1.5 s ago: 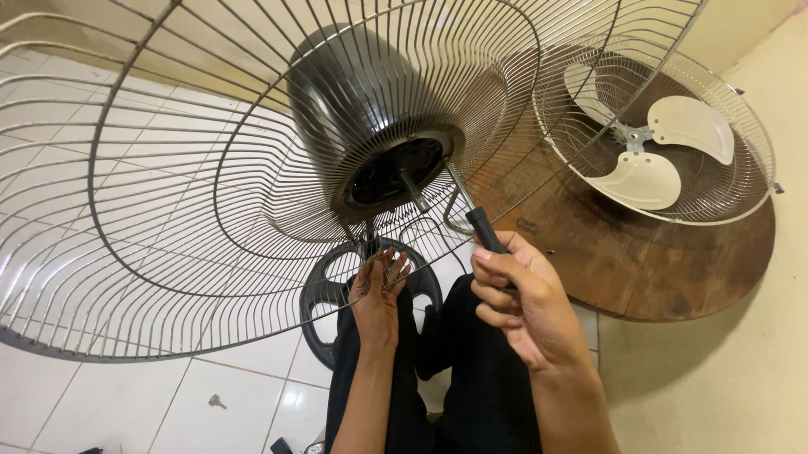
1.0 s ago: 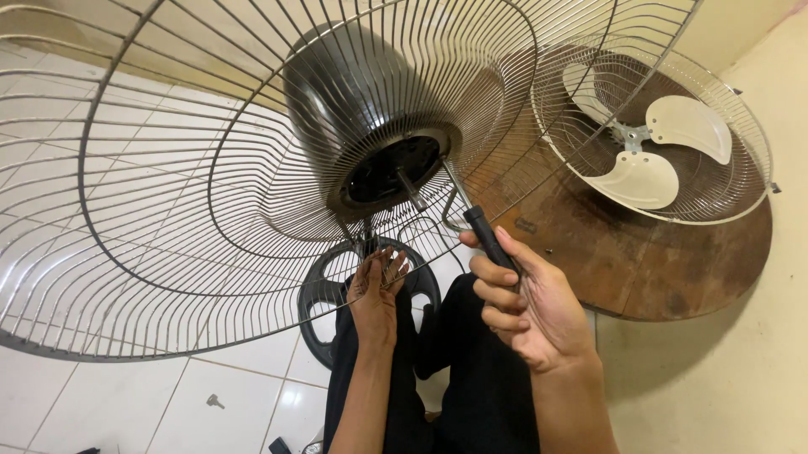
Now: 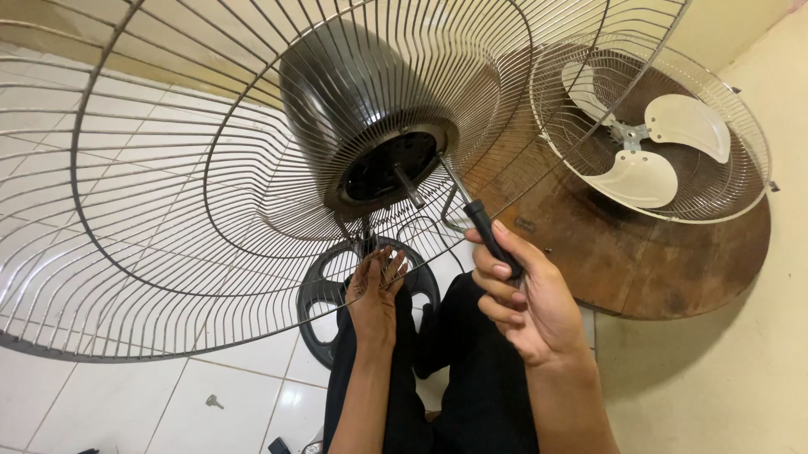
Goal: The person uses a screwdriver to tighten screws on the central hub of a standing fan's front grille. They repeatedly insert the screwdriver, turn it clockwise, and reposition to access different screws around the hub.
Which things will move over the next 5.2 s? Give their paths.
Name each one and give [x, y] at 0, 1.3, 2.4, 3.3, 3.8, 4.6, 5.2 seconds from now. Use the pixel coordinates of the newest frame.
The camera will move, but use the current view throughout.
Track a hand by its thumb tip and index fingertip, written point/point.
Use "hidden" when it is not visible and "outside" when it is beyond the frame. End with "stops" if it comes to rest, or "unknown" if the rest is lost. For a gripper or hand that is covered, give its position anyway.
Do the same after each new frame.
black-handled screwdriver: [477, 216] [475, 213] [475, 219] [479, 217] [477, 219] [471, 218] [474, 237]
right hand: [504, 230]/[474, 238] [482, 229]/[482, 232] [489, 233]/[470, 228] [496, 230]/[492, 236] [483, 235]/[487, 237] [477, 230]/[478, 234] [479, 259]/[486, 248]

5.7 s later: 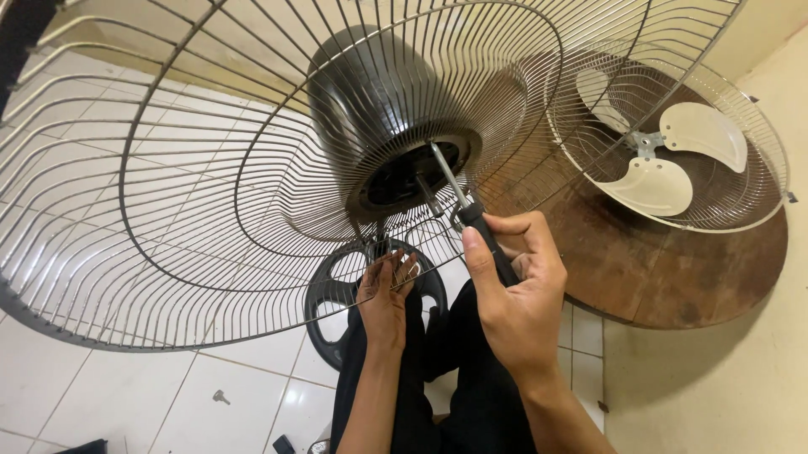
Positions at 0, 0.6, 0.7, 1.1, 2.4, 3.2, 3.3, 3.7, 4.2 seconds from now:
black-handled screwdriver: [472, 217] [476, 208] [473, 206] [475, 204] [582, 297] [574, 249] [575, 251] [584, 251] [574, 249]
large dark wire fan grille: [412, 173] [413, 170] [412, 168] [409, 165] [396, 175] [357, 198] [359, 200] [386, 204] [414, 189]
left hand: [386, 262]/[392, 255] [385, 262]/[391, 255] [386, 262]/[392, 255] [384, 261]/[391, 254] [394, 275]/[399, 267] [408, 280]/[408, 274] [409, 282]/[408, 276] [405, 288]/[402, 277] [403, 294]/[398, 279]
right hand: [470, 237]/[478, 229] [468, 223]/[489, 215] [467, 223]/[487, 213] [496, 202]/[486, 217] [571, 307]/[585, 304] [570, 260]/[579, 253] [570, 263]/[580, 253] [563, 266]/[567, 256] [563, 261]/[565, 257]

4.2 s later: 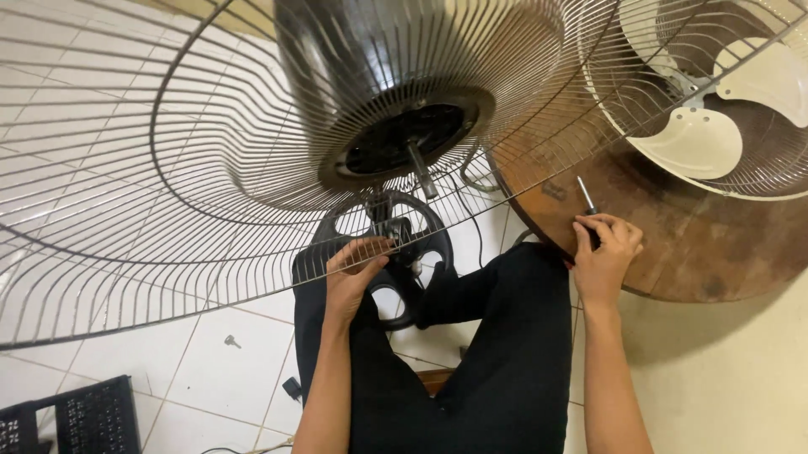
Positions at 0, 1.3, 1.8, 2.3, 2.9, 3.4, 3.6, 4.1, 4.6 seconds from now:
large dark wire fan grille: [404, 137] [429, 126] [435, 125] [434, 124] [441, 132] [442, 135] [440, 133] [427, 123] [425, 120]
small metal screw: hidden [361, 200] [350, 166] [352, 159] [345, 161] [344, 165] [343, 159] [333, 158] [328, 154]
left hand: [388, 258]/[384, 241] [369, 242]/[374, 224] [371, 240]/[375, 222] [371, 239]/[376, 222] [370, 244]/[372, 224] [370, 242]/[374, 222] [370, 242]/[374, 223] [364, 243]/[368, 225] [360, 241]/[366, 223]
right hand: [576, 225]/[579, 221] [359, 210]/[371, 199] [339, 172]/[353, 162] [341, 169]/[352, 159] [334, 173]/[348, 165] [334, 173]/[347, 169] [331, 168]/[346, 164] [325, 174]/[334, 162] [322, 174]/[329, 163]

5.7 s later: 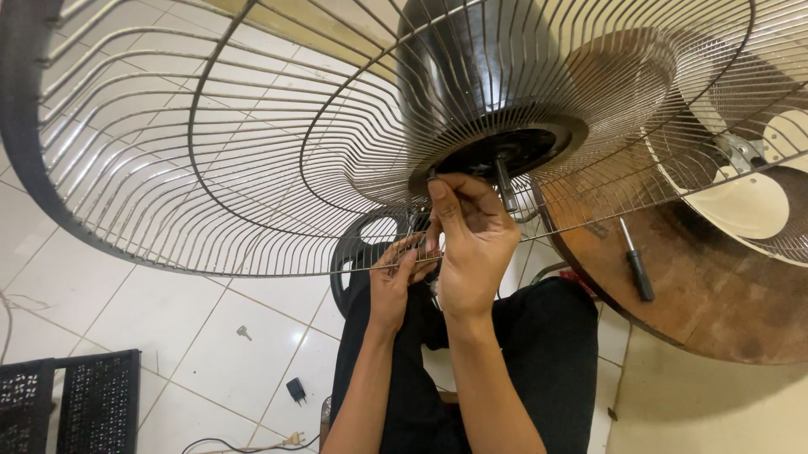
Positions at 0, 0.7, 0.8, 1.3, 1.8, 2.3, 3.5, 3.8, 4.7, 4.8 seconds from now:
large dark wire fan grille: [497, 154] [506, 148] [509, 145] [504, 143] [507, 144] stops
small metal screw: [432, 174] [446, 164] [448, 161] [441, 157] [444, 160] [452, 154] [450, 150] [453, 158] stops
right hand: [436, 189]/[436, 181] [452, 177]/[450, 174] [456, 174]/[449, 170] [442, 169]/[444, 168] [447, 173]/[447, 171] [459, 165]/[459, 166] [451, 166]/[456, 160] [454, 173]/[459, 159] stops

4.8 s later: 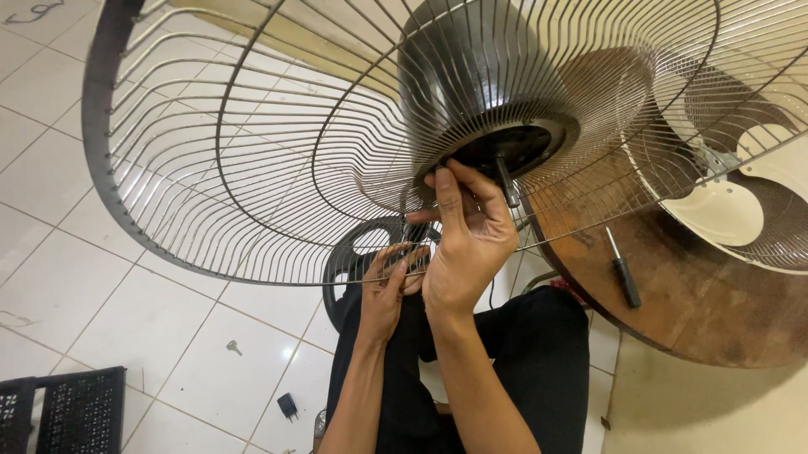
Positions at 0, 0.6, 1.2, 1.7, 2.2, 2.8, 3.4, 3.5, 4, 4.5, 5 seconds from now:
black-handled screwdriver: [621, 267] [621, 267] [621, 267] [621, 267] [621, 267] [619, 264] [559, 244] [553, 235] [554, 227] [560, 224] [564, 219]
large dark wire fan grille: [496, 151] [497, 152] [493, 151] [481, 146] [472, 150] [466, 157] stops
small metal screw: [441, 165] [437, 169] [457, 249] [484, 291] hidden hidden hidden hidden hidden hidden hidden
right hand: [442, 176]/[448, 164] [440, 181]/[443, 168] [469, 262]/[470, 251] [491, 291]/[489, 288] [580, 285]/[582, 282] [619, 283]/[634, 285] [575, 285]/[563, 296] [566, 275]/[558, 284] [566, 268]/[559, 276] [577, 265]/[563, 276] [592, 250]/[574, 282]

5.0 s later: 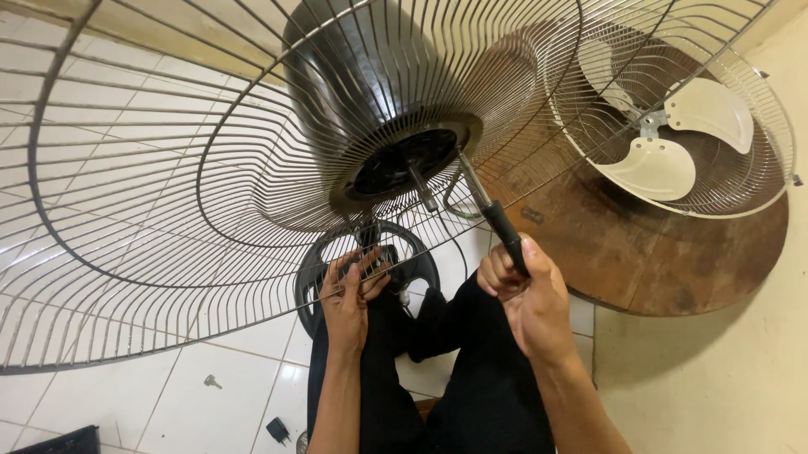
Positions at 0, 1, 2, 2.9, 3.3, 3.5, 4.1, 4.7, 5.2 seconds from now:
black-handled screwdriver: [495, 214] [485, 213] [460, 222] [441, 225] [506, 253] [571, 241] [577, 241] stops
large dark wire fan grille: [405, 160] [405, 153] [414, 157] [408, 143] [418, 155] [414, 152] [417, 151] [424, 150] [427, 151]
right hand: [531, 239]/[520, 273] [492, 252]/[496, 259] [502, 257]/[477, 275] [459, 259]/[458, 261] [548, 280]/[521, 286] [581, 266]/[567, 274] [577, 256]/[595, 254] [580, 301]/[571, 288] [447, 303]/[444, 293]

